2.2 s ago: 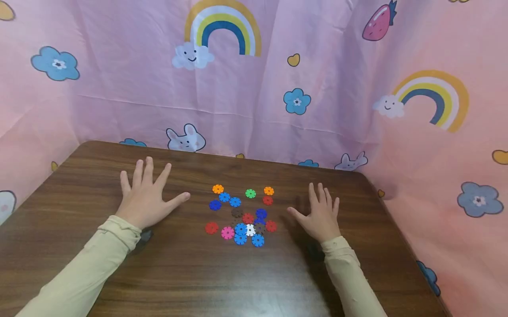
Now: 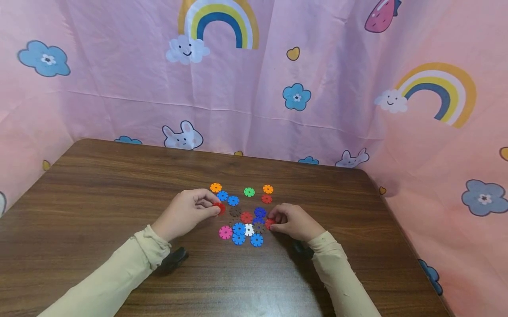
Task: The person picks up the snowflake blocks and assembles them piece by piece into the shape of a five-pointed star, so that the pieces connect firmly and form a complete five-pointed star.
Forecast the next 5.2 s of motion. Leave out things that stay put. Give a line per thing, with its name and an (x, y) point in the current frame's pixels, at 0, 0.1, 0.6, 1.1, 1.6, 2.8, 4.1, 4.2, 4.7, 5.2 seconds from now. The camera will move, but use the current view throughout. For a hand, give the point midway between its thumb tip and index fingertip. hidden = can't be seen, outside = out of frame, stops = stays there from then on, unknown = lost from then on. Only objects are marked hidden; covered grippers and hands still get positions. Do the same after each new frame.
red snowflake block: (220, 209) (220, 203) (228, 190) (232, 190) (235, 195) (238, 202) (235, 201) (235, 201) (229, 197) (233, 190)
red snowflake block: (270, 224) (270, 224) (273, 220) (262, 189) (254, 195) (248, 200) (245, 200) (245, 200) (249, 196) (248, 196)
left hand: (212, 208) (212, 205) (220, 190) (222, 193) (229, 196) (231, 203) (227, 202) (227, 202) (224, 195) (222, 190)
right hand: (262, 224) (262, 224) (266, 218) (256, 191) (247, 197) (238, 203) (237, 203) (237, 203) (240, 199) (239, 198)

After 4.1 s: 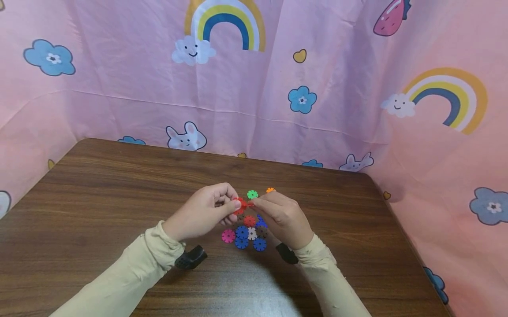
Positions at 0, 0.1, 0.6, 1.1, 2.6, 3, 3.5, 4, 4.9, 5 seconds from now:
red snowflake block: (240, 205) (240, 205) (233, 200) (237, 194) (240, 198) (241, 200) (241, 203) (239, 201) (238, 197) (238, 197)
left hand: (231, 205) (231, 205) (229, 198) (227, 193) (234, 202) (232, 202) (233, 205) (231, 202) stops
right hand: (242, 207) (242, 207) (244, 202) (243, 201) (241, 201) (242, 201) (241, 204) (242, 201) (244, 216) (242, 218)

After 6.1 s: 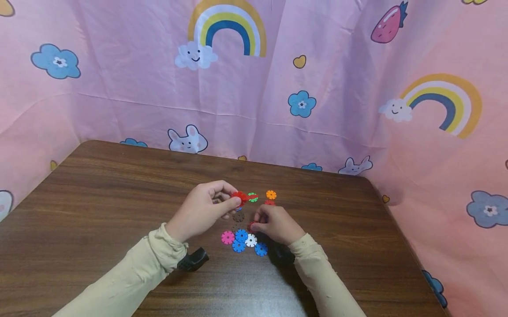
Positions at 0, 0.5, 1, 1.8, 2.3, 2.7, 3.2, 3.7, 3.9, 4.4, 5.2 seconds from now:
red snowflake block: (252, 197) (246, 194) (248, 187) (251, 190) (250, 195) (250, 195) (250, 196) (250, 193) (249, 192) (248, 197) (249, 197)
red snowflake block: (252, 225) (253, 207) (257, 196) (254, 199) (250, 203) (251, 203) (249, 204) (250, 203) (250, 203) (248, 207) (247, 207)
left hand: (233, 201) (230, 197) (229, 195) (230, 198) (230, 202) (231, 202) (230, 203) (233, 205) (231, 207) (224, 216) (226, 218)
right hand: (245, 225) (246, 208) (250, 200) (247, 201) (244, 203) (244, 203) (245, 201) (245, 201) (243, 204) stops

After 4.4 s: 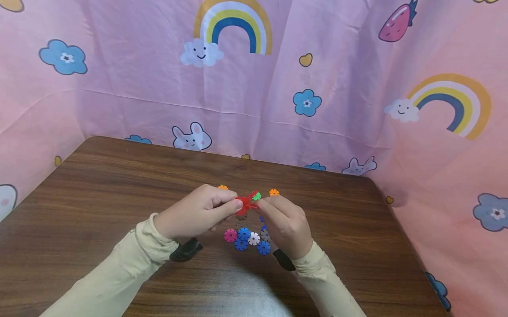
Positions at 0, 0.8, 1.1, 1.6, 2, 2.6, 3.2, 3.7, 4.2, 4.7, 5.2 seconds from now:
red snowflake block: (243, 205) (245, 206) (245, 199) (234, 196) (222, 195) (201, 195) (204, 193) (204, 193) (204, 193) (204, 193) hidden
red snowflake block: (252, 195) (253, 195) (254, 190) (243, 188) (231, 190) (208, 190) stops
red snowflake block: (254, 205) (254, 206) (254, 201) (240, 196) (230, 196) (208, 196) hidden hidden hidden hidden hidden
dark blue snowflake block: hidden hidden hidden (219, 207) (219, 207) (219, 207) (219, 207) (219, 207) (220, 209) (219, 210) (237, 205)
left hand: (229, 214) (231, 216) (235, 208) (227, 198) (213, 194) (193, 191) (194, 181) (216, 207) (215, 211) (213, 210) (230, 204)
right hand: (246, 205) (246, 204) (246, 203) (255, 195) (261, 198) (261, 207) (257, 213) (257, 214) stops

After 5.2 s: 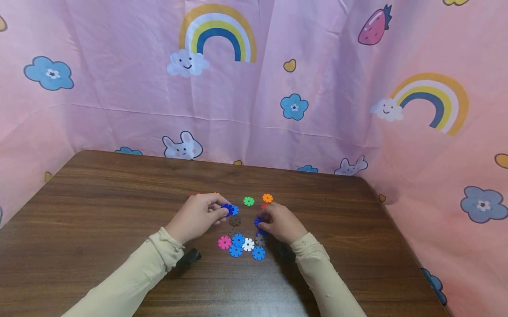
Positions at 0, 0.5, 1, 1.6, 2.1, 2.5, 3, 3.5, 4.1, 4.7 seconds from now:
dark blue snowflake block: (227, 210) (236, 204) (235, 206) (235, 206) (235, 208) (234, 211) (234, 211) (235, 211) (233, 207) (231, 205)
dark blue snowflake block: (260, 221) (260, 221) (257, 205) (251, 202) (248, 205) (245, 210) (244, 210) (245, 210) (244, 208) (244, 205)
right hand: (250, 222) (253, 221) (246, 209) (244, 204) (239, 209) (237, 211) (237, 210) (236, 210) (237, 208) (252, 230)

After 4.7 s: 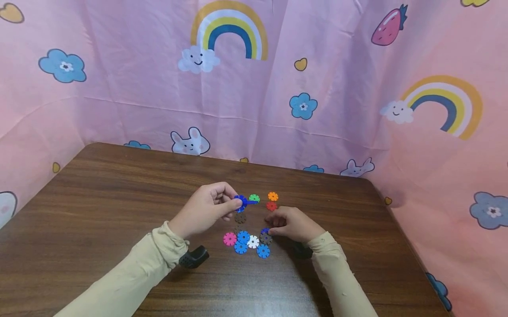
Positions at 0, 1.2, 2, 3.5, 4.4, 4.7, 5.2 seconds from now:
dark blue snowflake block: (266, 232) (259, 231) (262, 221) (260, 203) (256, 208) stops
brown snowflake block: (265, 239) (257, 237) (254, 244) stops
left hand: (232, 204) (234, 207) (235, 205) (237, 209) (235, 213) (235, 214) (236, 210)
right hand: (258, 227) (250, 232) (256, 222) (254, 205) (248, 210) stops

